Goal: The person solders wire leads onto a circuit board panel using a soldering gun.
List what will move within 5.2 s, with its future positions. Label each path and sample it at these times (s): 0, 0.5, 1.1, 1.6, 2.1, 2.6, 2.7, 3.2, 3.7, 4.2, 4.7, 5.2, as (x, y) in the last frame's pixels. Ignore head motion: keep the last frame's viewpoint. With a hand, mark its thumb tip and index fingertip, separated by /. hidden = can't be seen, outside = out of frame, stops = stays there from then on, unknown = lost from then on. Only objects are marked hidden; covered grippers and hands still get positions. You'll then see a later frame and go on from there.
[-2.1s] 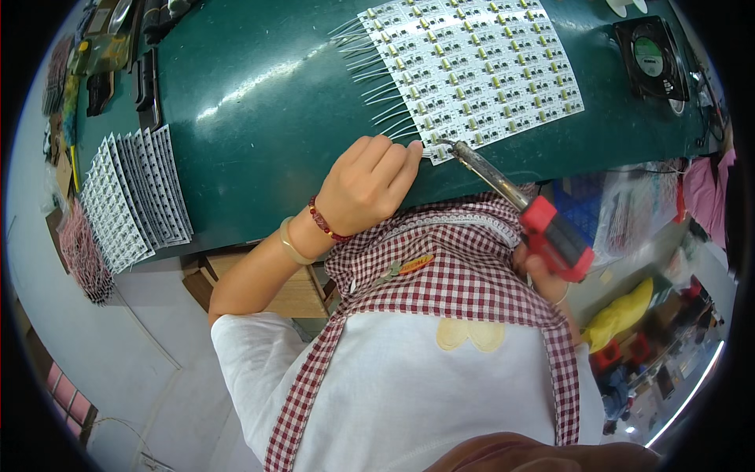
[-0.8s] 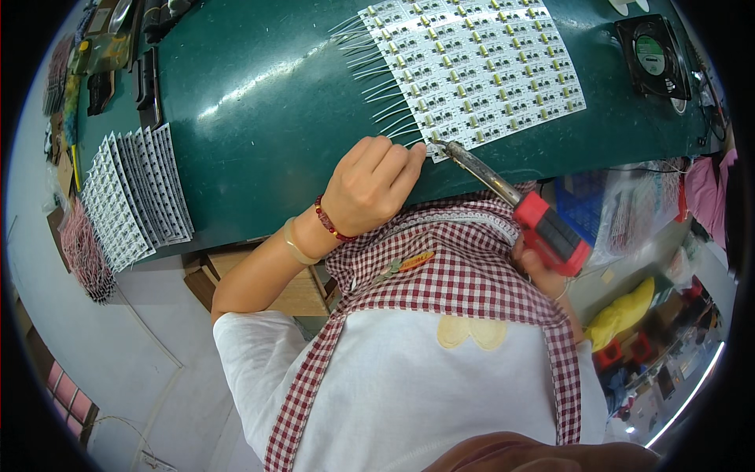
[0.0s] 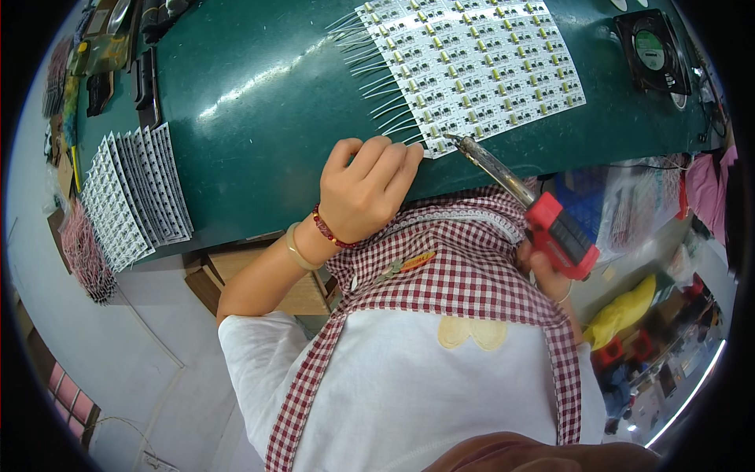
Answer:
red and black soldering gun: (545, 216) (537, 218) (546, 222) (531, 221) (594, 200) (652, 105) (633, 71) (523, 45) (525, 54) (523, 57) (515, 64) (525, 62)
small bunch of white wire leads: (423, 146) (427, 151) (429, 154) (430, 158) (432, 166) (387, 8) (386, 7) (395, 10) stops
left hand: (401, 164)/(415, 145) (401, 172)/(423, 150) (400, 169)/(421, 153) (403, 174)/(422, 157) (403, 169)/(422, 158) (377, 8)/(379, 3) (375, 7)/(379, 1) (374, 23)/(384, 14) stops
right hand: (523, 255)/(523, 241) (516, 256)/(518, 242) (519, 259)/(524, 247) (515, 256)/(518, 244) (582, 245)/(566, 204) (655, 155)/(621, 113) (639, 122)/(604, 90) (522, 93)/(526, 87) (525, 103)/(524, 98) (524, 106)/(526, 91) (521, 105)/(525, 113) (523, 112)/(524, 101)

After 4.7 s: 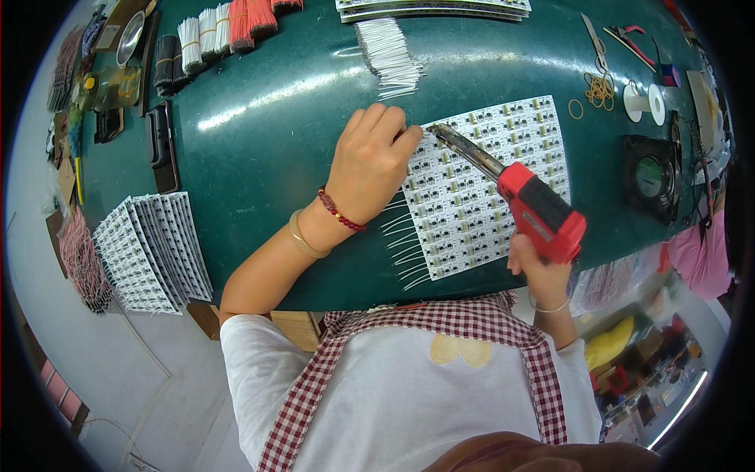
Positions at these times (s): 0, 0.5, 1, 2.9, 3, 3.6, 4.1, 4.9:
red and black soldering gun: (520, 189) (529, 191) (539, 197) (534, 194) (532, 194) (536, 192) (541, 204) (538, 212)
small bunch of white wire leads: (423, 130) (423, 129) (402, 128) (424, 130) (424, 131) (429, 130) (431, 143) (431, 146)
left hand: (401, 139)/(416, 133) (401, 141)/(415, 133) (382, 140)/(392, 130) (405, 144)/(414, 137) (404, 142)/(414, 136) (407, 144)/(418, 134) (410, 153)/(424, 146) (414, 155)/(423, 151)
right hand: (516, 231)/(518, 236) (516, 242)/(519, 227) (522, 246)/(526, 227) (517, 246)/(523, 234) (516, 246)/(523, 232) (521, 240)/(525, 222) (530, 251)/(530, 224) (521, 261)/(522, 233)

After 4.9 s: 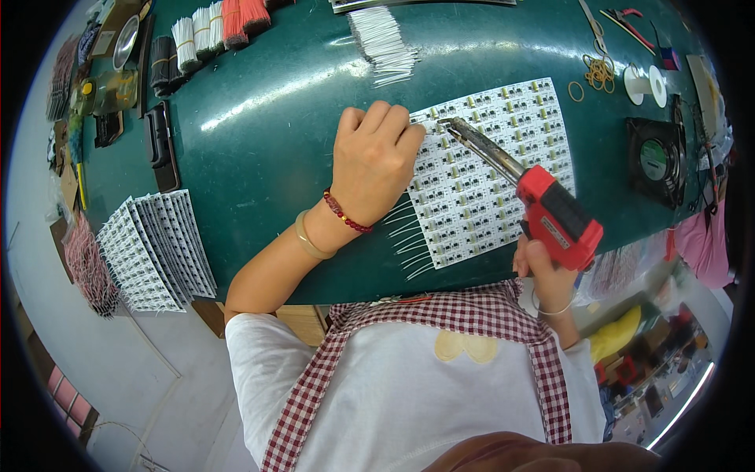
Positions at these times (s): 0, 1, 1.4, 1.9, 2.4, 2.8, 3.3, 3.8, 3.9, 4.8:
red and black soldering gun: (539, 191) (529, 200) (529, 199) (534, 199) (557, 207) (533, 211) (543, 212) (533, 218) (529, 218) (541, 221)
small bunch of white wire leads: (426, 127) (431, 135) (433, 135) (432, 134) (430, 134) (436, 144) (435, 143) (437, 147) (436, 147) (441, 164)
left hand: (410, 138)/(418, 133) (412, 147)/(425, 141) (412, 147)/(425, 139) (412, 145)/(424, 139) (410, 145)/(422, 139) (414, 154)/(429, 148) (417, 156)/(415, 162) (414, 159)/(426, 154) (413, 159)/(429, 150) (416, 175)/(435, 167)
right hand: (525, 241)/(524, 214) (507, 255)/(512, 235) (511, 251)/(514, 240) (521, 246)/(521, 223) (536, 257)/(534, 224) (518, 258)/(518, 231) (520, 260)/(517, 244) (516, 260)/(513, 255) (513, 260)/(510, 257) (523, 266)/(523, 239)

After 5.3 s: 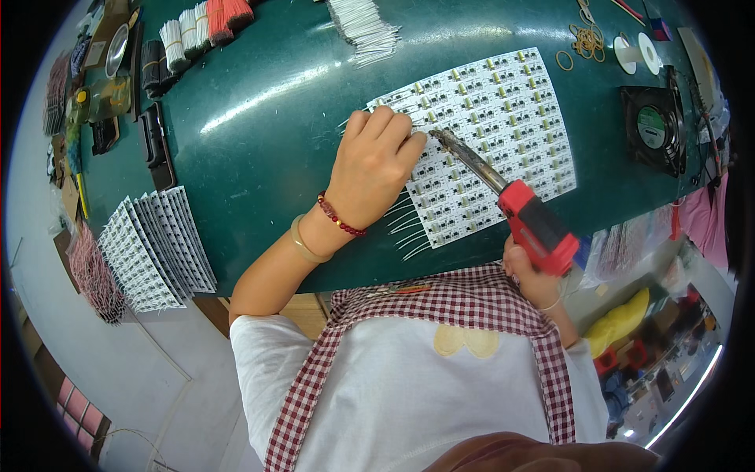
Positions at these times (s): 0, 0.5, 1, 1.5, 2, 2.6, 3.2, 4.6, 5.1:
red and black soldering gun: (520, 203) (545, 201) (574, 199) (596, 205) (581, 205) (536, 203) (525, 203) (520, 211) (526, 205)
small bunch of white wire leads: hidden hidden (385, 57) (385, 45) (426, 144) stops
left hand: (403, 149)/(422, 140) (403, 134)/(418, 124) (375, 57)/(373, 53) (367, 62)/(383, 49) (410, 151)/(422, 141) (406, 160)/(425, 141) (411, 160)/(425, 139) stops
right hand: (508, 247)/(509, 251) (522, 249)/(522, 216) (554, 245)/(550, 208) (580, 246)/(566, 214) (572, 250)/(555, 215) (522, 248)/(519, 220) (510, 247)/(510, 234) (506, 253)/(508, 238) (504, 250)/(506, 247)

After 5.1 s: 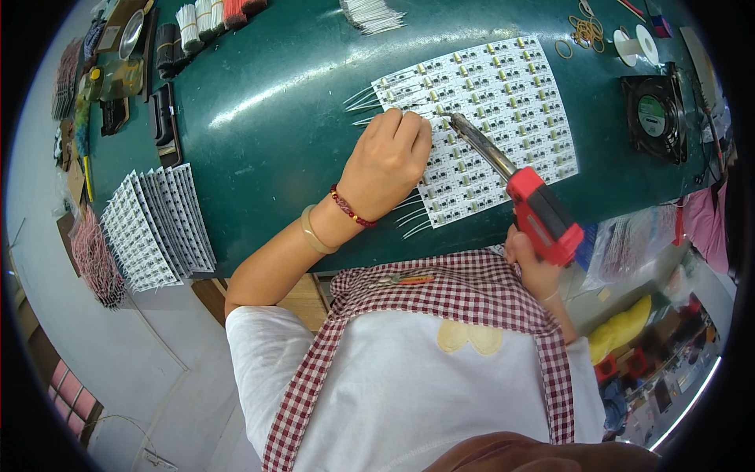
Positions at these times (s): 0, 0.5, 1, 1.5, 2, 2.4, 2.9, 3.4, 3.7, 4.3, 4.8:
red and black soldering gun: (528, 191) (530, 189) (553, 189) (533, 200) (525, 205) (540, 208) (534, 214) (533, 216) (537, 219) (526, 219) (535, 223)
small bunch of white wire leads: (431, 123) (433, 123) (407, 133) (437, 133) (437, 134) (430, 134) (441, 143) (443, 142) (441, 141) (443, 147) (443, 150)
left hand: (414, 145)/(427, 124) (415, 146)/(420, 130) (388, 153)/(401, 130) (416, 154)/(434, 135) (417, 152)/(433, 134) (408, 157)/(421, 136) (419, 160)/(436, 143) (422, 159)/(437, 142) (421, 159)/(432, 141) (418, 163)/(439, 148) (420, 166)/(439, 151)
right hand: (507, 237)/(508, 233) (509, 232)/(510, 234) (533, 232)/(533, 203) (516, 241)/(514, 231) (509, 246)/(509, 240) (518, 250)/(516, 246) (517, 255)/(517, 235) (509, 259)/(509, 246) stops

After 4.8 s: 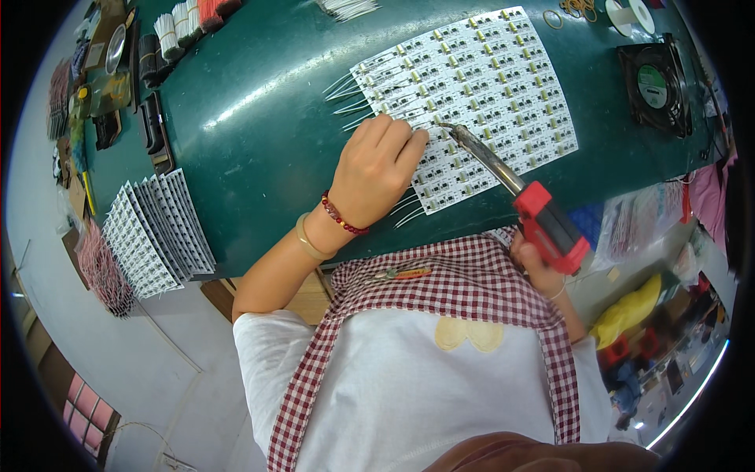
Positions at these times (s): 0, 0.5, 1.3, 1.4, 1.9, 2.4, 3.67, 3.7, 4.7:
small bunch of white wire leads: (429, 132) (431, 134) (432, 137) (432, 136) (431, 136) (432, 134) (433, 141) stops
left hand: (407, 151)/(425, 134) (411, 153)/(427, 137) (406, 155)/(425, 137) (405, 154)/(425, 137) (405, 153)/(424, 136) (408, 151)/(426, 135) (414, 163)/(424, 144) (414, 163)/(424, 144) (415, 167)/(424, 151)

